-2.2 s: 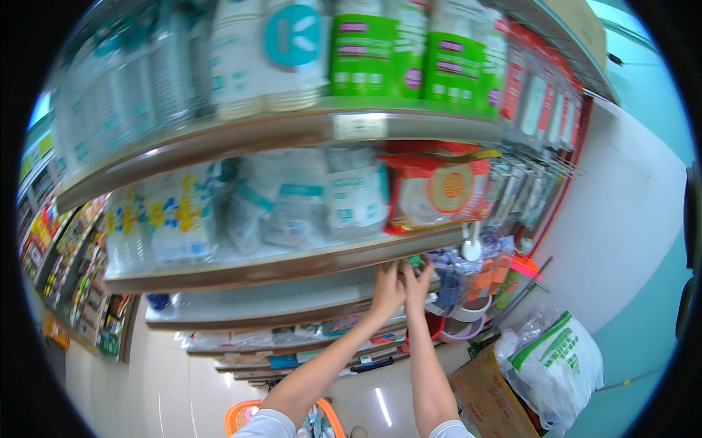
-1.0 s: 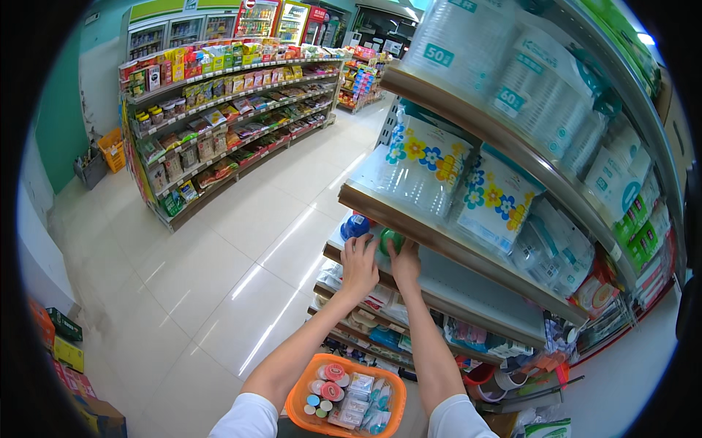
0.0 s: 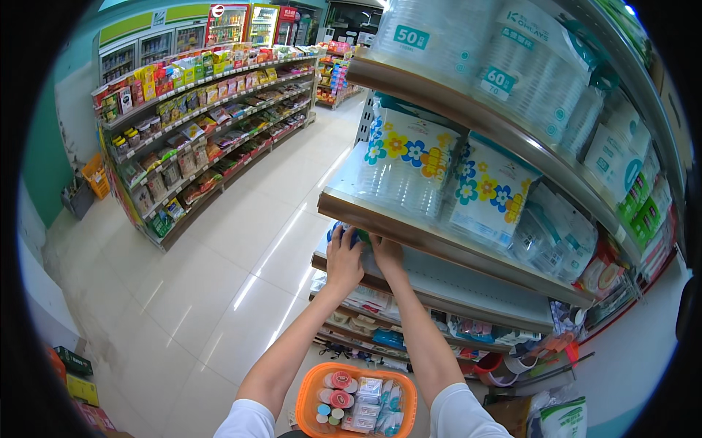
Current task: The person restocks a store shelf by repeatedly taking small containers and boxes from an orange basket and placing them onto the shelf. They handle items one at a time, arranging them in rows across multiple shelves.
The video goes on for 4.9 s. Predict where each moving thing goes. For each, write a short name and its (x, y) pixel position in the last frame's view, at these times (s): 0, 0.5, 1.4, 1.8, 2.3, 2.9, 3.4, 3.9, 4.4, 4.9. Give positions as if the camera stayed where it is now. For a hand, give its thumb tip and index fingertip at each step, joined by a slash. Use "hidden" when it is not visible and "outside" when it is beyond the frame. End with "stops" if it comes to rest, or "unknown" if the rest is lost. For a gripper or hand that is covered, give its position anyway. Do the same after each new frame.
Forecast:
pink domed container: hidden hidden hidden hidden (523, 297) (404, 259) (360, 246) stops
left hand: (356, 258)/(362, 245) (408, 267)/(405, 270) (521, 288)/(519, 279) (520, 286)/(518, 279) (513, 298)/(513, 287) (392, 261)/(391, 248) (336, 248)/(335, 222) (333, 247)/(335, 223) (401, 284)/(405, 277) (513, 316)/(510, 313)
right hand: (370, 231)/(378, 230) (413, 263)/(406, 266) (527, 289)/(531, 284) (517, 286)/(521, 280) (512, 293)/(524, 285) (391, 262)/(414, 248) (353, 252)/(375, 236) (349, 255)/(377, 233) (402, 272)/(403, 264) (513, 313)/(505, 313)

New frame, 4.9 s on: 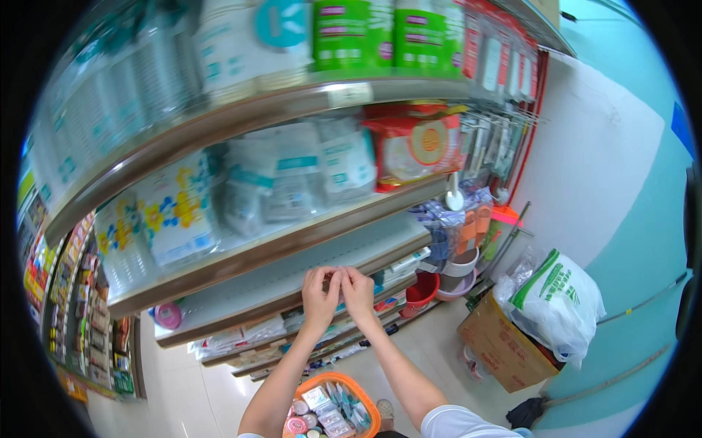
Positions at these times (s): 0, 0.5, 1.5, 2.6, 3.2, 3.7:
left hand: (338, 274)/(335, 272) (397, 214)/(389, 204) (401, 213)/(393, 210) (191, 309)/(174, 297) (186, 315)/(161, 304) (185, 313)/(162, 303)
right hand: (342, 268)/(340, 271) (403, 210)/(402, 206) (395, 217)/(396, 209) (212, 268)/(216, 256) (201, 250)/(203, 236) (199, 241)/(202, 231)

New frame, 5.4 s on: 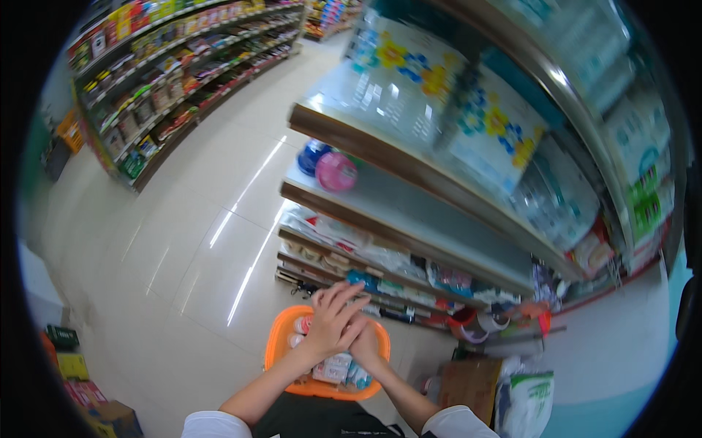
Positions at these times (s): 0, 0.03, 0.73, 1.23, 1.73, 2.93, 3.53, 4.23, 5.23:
clear jar with red lid: (308, 347) (308, 347) (308, 347) (308, 347) (308, 347) (307, 348) (323, 343) (377, 192) (368, 188)
left hand: (361, 322)/(363, 303) (360, 336)/(364, 320) (384, 420)/(389, 406) unknown
right hand: (342, 327)/(340, 315) (337, 343)/(336, 331) (338, 409)/(339, 403) (335, 411)/(336, 407) (325, 402)/(322, 398) (306, 361)/(313, 338) (323, 359)/(333, 336) (363, 209)/(394, 188) (370, 208)/(400, 189)

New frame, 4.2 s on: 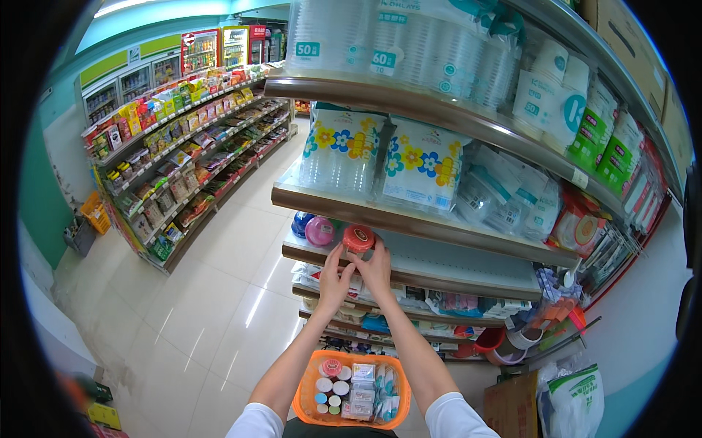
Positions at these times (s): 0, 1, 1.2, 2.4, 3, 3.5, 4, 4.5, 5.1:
clear jar with red lid: (330, 368) (330, 368) (330, 368) (336, 371) (356, 343) (354, 265) (357, 240) stops
left hand: (351, 266)/(342, 243) (350, 274)/(348, 257) (335, 297)/(340, 291) (333, 382)/(327, 365) (358, 357)/(344, 336) (346, 280)/(337, 263) (352, 263)/(342, 245) (349, 261)/(339, 243) (352, 266)/(344, 248)
right hand: (349, 255)/(372, 234) (356, 254)/(377, 234) (361, 288)/(366, 276) (345, 383)/(346, 365) (355, 358)/(371, 332) (343, 279)/(367, 254) (344, 252)/(368, 234) (344, 247)/(365, 229) (349, 251)/(370, 229)

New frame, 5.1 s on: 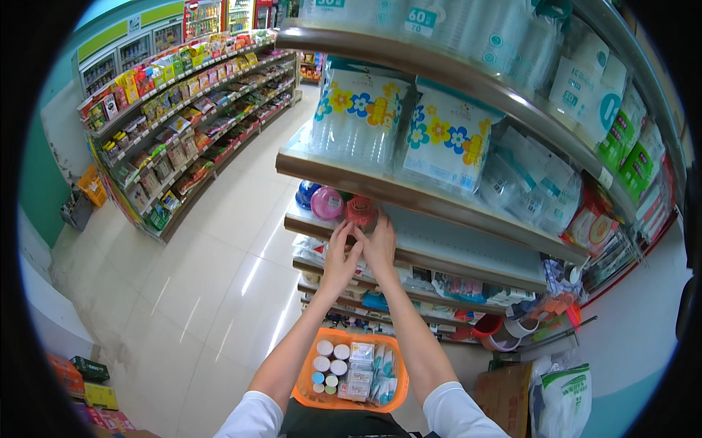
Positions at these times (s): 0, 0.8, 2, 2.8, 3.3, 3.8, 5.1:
round white cotton swab tub: (338, 367) (338, 367) (338, 367) (336, 367) (349, 362) (469, 318) (431, 276)
left hand: (359, 244)/(350, 223) (351, 371)/(347, 373) (345, 394)/(342, 392) (331, 378)/(331, 364) (339, 372)/(340, 354) (448, 324)/(455, 305) (415, 289)/(412, 269)
right hand: (355, 227)/(379, 204) (350, 375)/(355, 373) (351, 394)/(352, 391) (340, 371)/(335, 361) (348, 373)/(354, 351) (454, 328)/(479, 307) (419, 289)/(439, 269)

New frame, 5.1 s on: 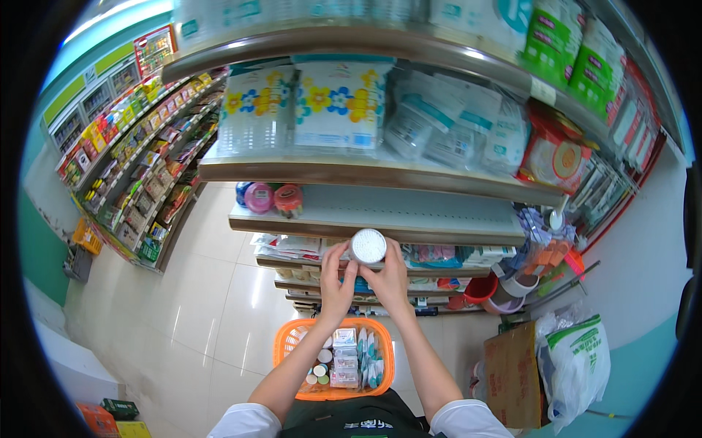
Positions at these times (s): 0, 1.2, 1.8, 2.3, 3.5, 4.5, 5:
round white cotton swab tub: (369, 247) (318, 197) (318, 197) (318, 197) (318, 197) hidden hidden
round white cotton swab tub: (306, 354) (306, 354) (306, 354) (311, 357) (322, 230) (323, 197) (318, 197)
left hand: (354, 263)/(347, 243) (311, 240)/(305, 220) (330, 377)/(327, 378) (312, 368)/(302, 353) (317, 256)/(302, 232) (325, 230)/(313, 211) (306, 270)/(308, 261)
right hand: (360, 263)/(377, 238) (322, 222)/(334, 200) (332, 382)/(337, 382) (322, 368)/(325, 358) (318, 247)/(337, 226) (318, 210)/(341, 199) (312, 270)/(314, 259)

